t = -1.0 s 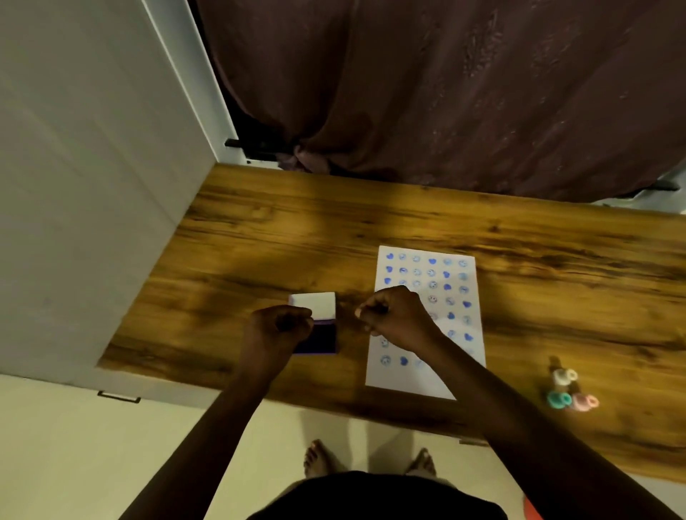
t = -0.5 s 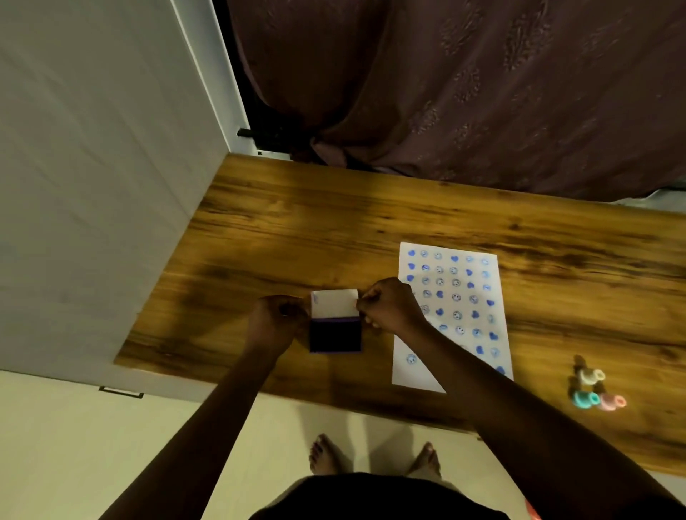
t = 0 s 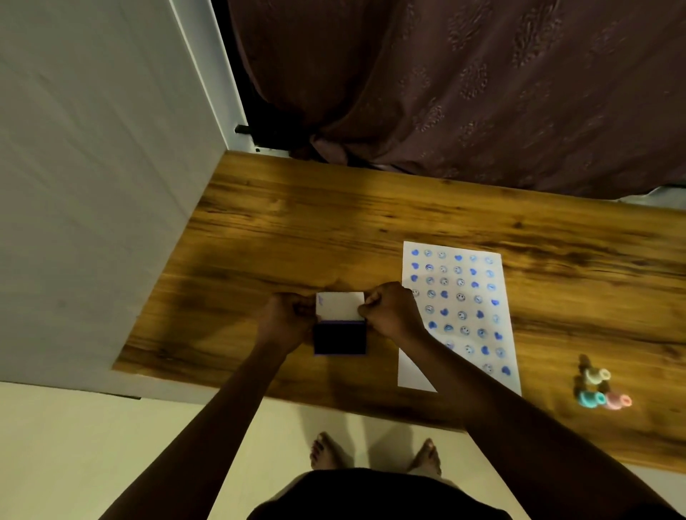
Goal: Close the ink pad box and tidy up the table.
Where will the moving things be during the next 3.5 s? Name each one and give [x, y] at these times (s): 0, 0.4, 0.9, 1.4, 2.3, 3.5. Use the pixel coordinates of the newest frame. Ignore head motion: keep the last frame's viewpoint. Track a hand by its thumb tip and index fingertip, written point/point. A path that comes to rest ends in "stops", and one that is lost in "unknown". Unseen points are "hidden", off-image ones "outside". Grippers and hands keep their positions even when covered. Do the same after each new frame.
blue ink pad box with white lid: [340, 330] [339, 330] [338, 339] [339, 347] [341, 342] [591, 322]
left hand: [313, 318]/[320, 311] [311, 320]/[324, 307] [301, 332]/[317, 326] [313, 341]/[316, 341] [320, 339]/[309, 330] [558, 313]/[551, 303]
right hand: [360, 308]/[366, 312] [366, 315]/[370, 303] [365, 328]/[366, 318] [368, 347]/[362, 334] [368, 345]/[367, 333] [603, 332]/[609, 318]

